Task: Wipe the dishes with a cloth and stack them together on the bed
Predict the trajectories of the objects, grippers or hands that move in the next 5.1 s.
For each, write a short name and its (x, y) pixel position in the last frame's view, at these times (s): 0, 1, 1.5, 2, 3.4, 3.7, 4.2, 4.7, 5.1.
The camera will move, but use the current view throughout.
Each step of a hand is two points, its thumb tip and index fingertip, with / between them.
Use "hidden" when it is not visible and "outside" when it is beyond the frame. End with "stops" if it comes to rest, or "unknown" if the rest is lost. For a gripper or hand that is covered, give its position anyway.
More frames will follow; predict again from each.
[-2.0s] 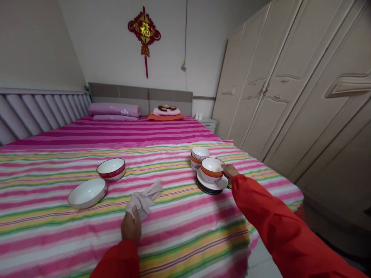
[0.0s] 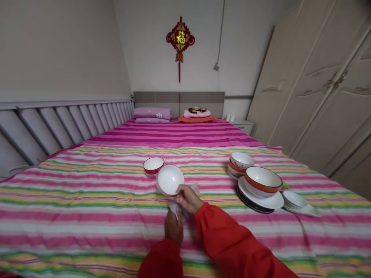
pale cloth: (176, 208) (194, 198) (193, 188) hidden (200, 186) (190, 193) (198, 185) (189, 193) (194, 189)
large white patterned bowl: (170, 181) (215, 195) (208, 203) (213, 201) (211, 203) (210, 203) (207, 204) (209, 202) (213, 201)
left hand: (178, 207)/(181, 208) (211, 198)/(204, 192) (202, 198)/(198, 189) unknown
right hand: (176, 192)/(171, 185) (220, 203)/(216, 193) (220, 202)/(211, 190) (219, 205)/(215, 189) (216, 209)/(212, 187) (219, 206)/(216, 188) (217, 208)/(212, 188) (220, 206)/(215, 188) (219, 204)/(212, 191)

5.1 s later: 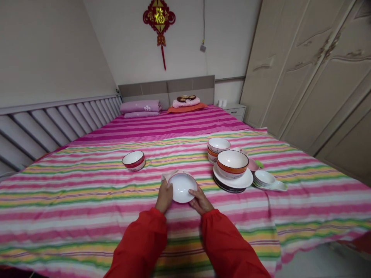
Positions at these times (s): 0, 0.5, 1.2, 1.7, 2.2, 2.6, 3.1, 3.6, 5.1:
pale cloth: (166, 178) (175, 193) (177, 183) (173, 187) (173, 190) (172, 191) (172, 191) (152, 180) (156, 197)
large white patterned bowl: (182, 188) (184, 181) (181, 179) (180, 183) (179, 183) (177, 185) (178, 183) (178, 188) (184, 180)
left hand: (174, 183)/(174, 177) (180, 195)/(183, 195) (191, 196)/(189, 187) (195, 207)/(190, 189) (195, 210)/(192, 200) (194, 209)/(190, 198) (193, 206)/(187, 195) (153, 172)/(157, 179) (153, 188)/(152, 196)
right hand: (188, 189)/(187, 178) (190, 184)/(189, 178) (187, 187)/(185, 177) (186, 188)/(185, 178) (186, 189)/(185, 177) (185, 190)/(184, 179) (186, 189)/(185, 179) (188, 189)/(185, 178) (189, 183)/(189, 185)

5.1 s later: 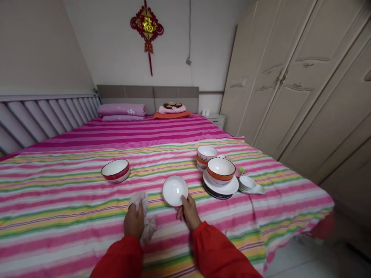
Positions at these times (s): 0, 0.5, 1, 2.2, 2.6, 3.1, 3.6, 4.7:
pale cloth: (143, 212) (143, 212) (144, 213) (143, 212) (143, 213) (135, 204) (144, 210) (157, 189)
large white patterned bowl: (175, 191) (188, 181) (222, 163) (222, 166) stops
red bowl with white inside: (115, 169) (115, 169) (115, 169) (115, 169) (115, 169) (116, 170) (142, 175) (170, 205)
left hand: (140, 202)/(139, 211) (141, 202)/(139, 211) (141, 202)/(139, 210) (140, 204)/(140, 211) (140, 205)/(140, 213) (140, 212)/(144, 210) (140, 205)/(141, 213) (163, 195)/(163, 190)
right hand: (181, 193)/(180, 196) (197, 180)/(197, 170) (233, 164)/(227, 156) (185, 165)/(185, 168) (130, 167)/(132, 175) (122, 170)/(124, 169) (149, 181)/(151, 173) (177, 201)/(176, 191)

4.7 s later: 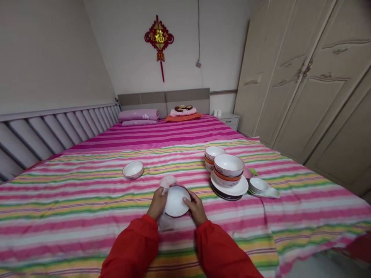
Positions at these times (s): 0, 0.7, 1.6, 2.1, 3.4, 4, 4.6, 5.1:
pale cloth: (166, 185) (169, 201) (167, 204) (168, 192) (178, 192) (176, 193) (178, 195) (174, 196)
red bowl with white inside: (177, 201) (186, 197) (184, 197) (185, 200) (187, 200) (183, 193) (183, 192) (180, 189)
left hand: (171, 191)/(172, 187) (179, 199)/(176, 194) (181, 200)/(178, 193) (179, 195)/(178, 189) (186, 195)/(190, 195) (189, 222)/(185, 196) (183, 215)/(183, 203) (184, 208)/(187, 206)
right hand: (184, 198)/(184, 189) (192, 194)/(190, 190) (191, 194)/(190, 187) (196, 191)/(190, 188) (188, 193)/(186, 188) (187, 193)/(186, 186) (188, 192)/(185, 187) (186, 195)/(186, 185)

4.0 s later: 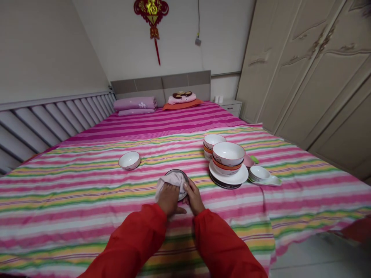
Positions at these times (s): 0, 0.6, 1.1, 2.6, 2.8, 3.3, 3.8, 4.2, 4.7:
pale cloth: (173, 183) (175, 185) (170, 186) (172, 190) (172, 190) (172, 188) (169, 188) (171, 184) (157, 188)
left hand: (186, 211)/(182, 186) (180, 204)/(180, 192) (180, 198)/(184, 195) (176, 203)/(178, 204) (179, 199)/(180, 201) (177, 200)/(178, 202) (174, 207)/(175, 201) (185, 201)/(181, 191) (152, 184)/(155, 180)

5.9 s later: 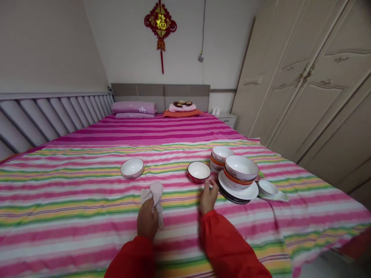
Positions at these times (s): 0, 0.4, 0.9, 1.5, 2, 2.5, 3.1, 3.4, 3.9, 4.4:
pale cloth: (155, 198) (154, 198) (143, 196) (156, 208) (153, 199) (175, 211) (175, 209) (172, 208) (171, 206) (169, 207)
small white bowl: (132, 168) (132, 168) (133, 170) (158, 185) (184, 205) (184, 202) (185, 200) (183, 200) (184, 203) (184, 203)
left hand: (153, 207)/(158, 201) (153, 208)/(157, 200) (157, 206)/(157, 195) (153, 208)/(157, 202) (153, 203)/(154, 201) (190, 227)/(193, 218) (193, 221)/(193, 222) (186, 221)/(186, 221) (183, 222)/(184, 217) (184, 223)/(184, 216)
right hand: (204, 180)/(205, 176) (146, 174)/(150, 180) (136, 171)/(138, 171) (168, 191)/(165, 190) (194, 207)/(192, 199) (193, 207)/(191, 200) (193, 207)/(189, 196) (191, 209)/(189, 193) (193, 206)/(190, 193) (194, 206)/(190, 195)

